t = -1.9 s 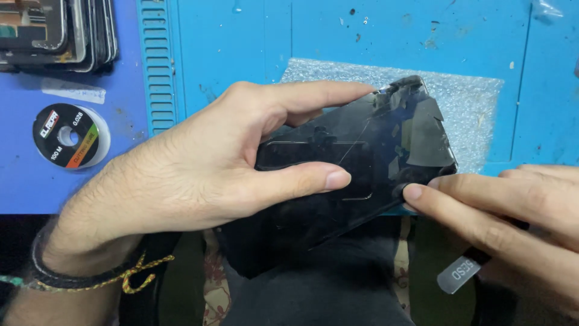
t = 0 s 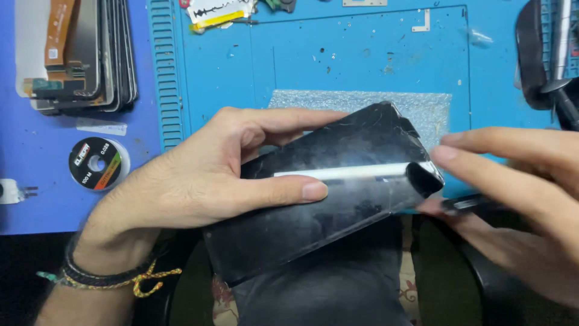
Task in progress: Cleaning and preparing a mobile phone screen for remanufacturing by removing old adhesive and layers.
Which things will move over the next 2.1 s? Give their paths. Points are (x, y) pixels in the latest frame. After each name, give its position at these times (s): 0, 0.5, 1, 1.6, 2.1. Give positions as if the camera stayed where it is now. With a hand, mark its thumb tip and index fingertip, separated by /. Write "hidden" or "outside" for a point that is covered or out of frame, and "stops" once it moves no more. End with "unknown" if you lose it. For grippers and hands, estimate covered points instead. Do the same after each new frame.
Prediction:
black phone screen with orange flex cable: (324, 190) (375, 166) (355, 179) (353, 184) (351, 172)
black ESD tweezers: hidden hidden (499, 156) (503, 184) (461, 149)
left hand: (320, 195)/(350, 122) (152, 81)/(316, 133) (383, 241)/(379, 121) (375, 239)/(367, 134) (374, 227)/(358, 133)

